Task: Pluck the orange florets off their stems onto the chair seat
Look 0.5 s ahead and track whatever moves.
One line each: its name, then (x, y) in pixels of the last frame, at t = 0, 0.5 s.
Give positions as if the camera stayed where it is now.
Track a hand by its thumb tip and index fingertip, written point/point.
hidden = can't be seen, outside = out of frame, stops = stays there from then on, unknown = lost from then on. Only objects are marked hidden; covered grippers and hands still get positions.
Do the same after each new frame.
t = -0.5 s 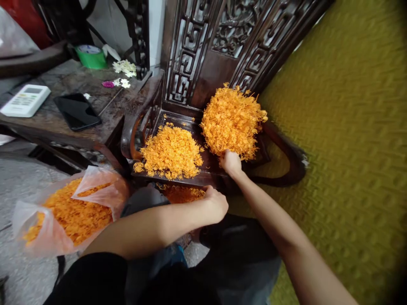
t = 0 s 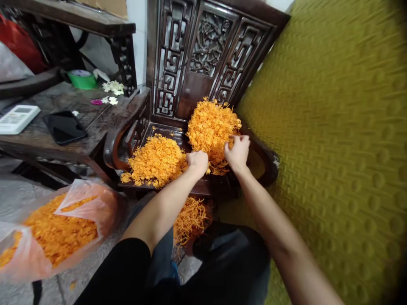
left hand: (201, 160)/(202, 160) (219, 151)/(222, 141)
right hand: (225, 143)/(229, 137) (225, 118)/(228, 115)

